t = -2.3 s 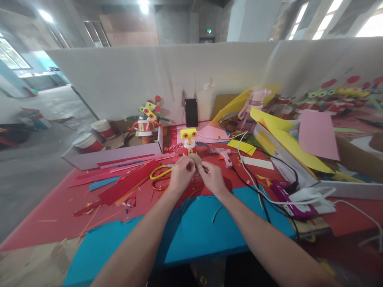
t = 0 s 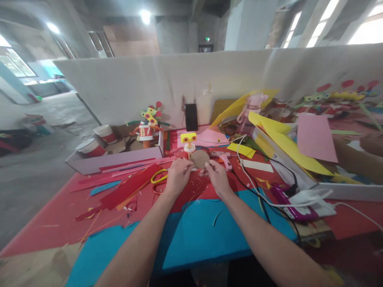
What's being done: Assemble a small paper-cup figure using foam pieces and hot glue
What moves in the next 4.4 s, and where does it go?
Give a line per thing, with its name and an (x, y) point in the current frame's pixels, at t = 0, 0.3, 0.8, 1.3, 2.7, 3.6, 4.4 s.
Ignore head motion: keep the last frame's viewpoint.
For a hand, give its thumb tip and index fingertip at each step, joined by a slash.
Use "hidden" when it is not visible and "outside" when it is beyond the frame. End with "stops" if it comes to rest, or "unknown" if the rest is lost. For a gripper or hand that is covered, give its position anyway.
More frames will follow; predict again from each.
round cardboard disc: (200, 159) (199, 160) (196, 164) (195, 170) (204, 167) (205, 168) (202, 169)
left hand: (193, 166)/(194, 166) (192, 166)/(194, 167) (195, 169)/(197, 165) (193, 165)/(194, 161) (202, 170)/(203, 165) (203, 172)/(204, 164) (202, 172)/(201, 161)
right hand: (204, 162)/(205, 167) (202, 164)/(202, 168) (198, 166)/(196, 168) (196, 169)/(194, 171) (200, 165)/(202, 165) (202, 162)/(205, 167) (205, 163)/(203, 165)

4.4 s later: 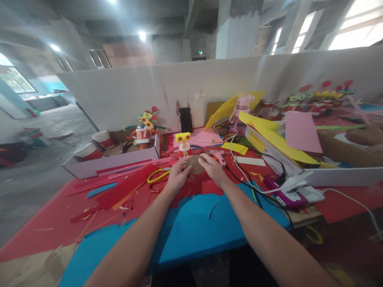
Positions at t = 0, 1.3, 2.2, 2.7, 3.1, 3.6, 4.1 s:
left hand: (195, 167)/(195, 158) (191, 166)/(194, 169) (191, 164)/(193, 167) (191, 164)/(192, 164) (191, 164)/(193, 163) (190, 166)/(192, 170) (189, 166)/(189, 167)
right hand: (198, 159)/(196, 161) (195, 164)/(197, 173) (195, 164)/(197, 172) (196, 163)/(196, 171) (196, 163)/(197, 171) stops

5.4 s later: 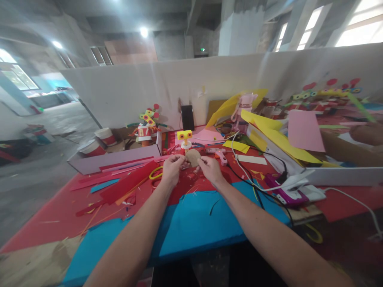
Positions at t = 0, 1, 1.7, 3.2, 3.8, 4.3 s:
left hand: (187, 158)/(186, 159) (191, 164)/(194, 165) (191, 163)/(191, 165) (191, 164)/(188, 165) (185, 162)/(182, 161) (189, 160)/(186, 164)
right hand: (198, 159)/(197, 167) (197, 162)/(199, 169) (196, 162)/(199, 169) (198, 159)/(200, 166) (205, 153)/(206, 159) (197, 157)/(196, 161)

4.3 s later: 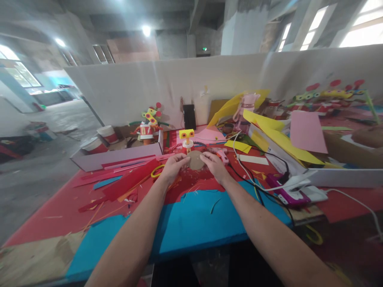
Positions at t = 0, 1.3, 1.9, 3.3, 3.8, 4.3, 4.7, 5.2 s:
left hand: (191, 158)/(188, 162) (193, 161)/(194, 165) (188, 156)/(190, 153) (193, 161)/(196, 159) stops
right hand: (199, 156)/(198, 160) (198, 162)/(196, 164) (199, 159)/(196, 161) (197, 162)/(201, 168) stops

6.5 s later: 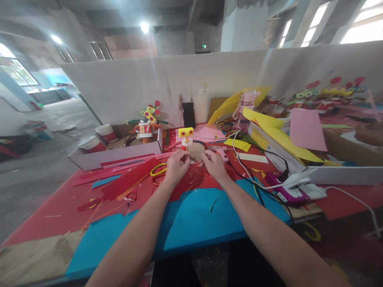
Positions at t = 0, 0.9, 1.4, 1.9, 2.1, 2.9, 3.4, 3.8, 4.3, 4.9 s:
round cardboard disc: (197, 152) (195, 156) (193, 155) (192, 156) stops
right hand: (202, 155)/(203, 160) (197, 157)/(197, 160) (195, 162)/(197, 165) (196, 160)/(201, 166) (196, 161)/(199, 166) (196, 161)/(199, 166) (196, 160)/(201, 165) (197, 161)/(199, 165) stops

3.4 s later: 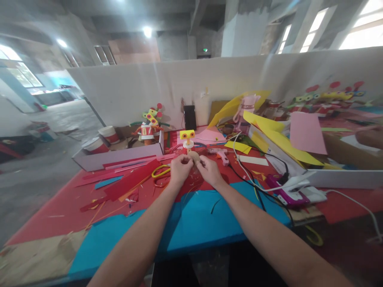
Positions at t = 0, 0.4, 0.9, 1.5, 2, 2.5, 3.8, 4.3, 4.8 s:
left hand: (192, 161)/(193, 161) (192, 161)/(195, 161) (191, 162)/(192, 163) (192, 163)/(193, 165) (183, 156)/(183, 157) (189, 156)/(189, 156) (193, 162)/(194, 164) (188, 160)/(189, 161) (186, 156)/(188, 158)
right hand: (197, 162)/(202, 167) (198, 163)/(200, 167) (196, 163)/(199, 168) (197, 165)/(198, 169) (202, 156)/(202, 159) (204, 153)/(204, 159) (197, 164)/(194, 164) (198, 160)/(197, 158) (204, 158)/(196, 151)

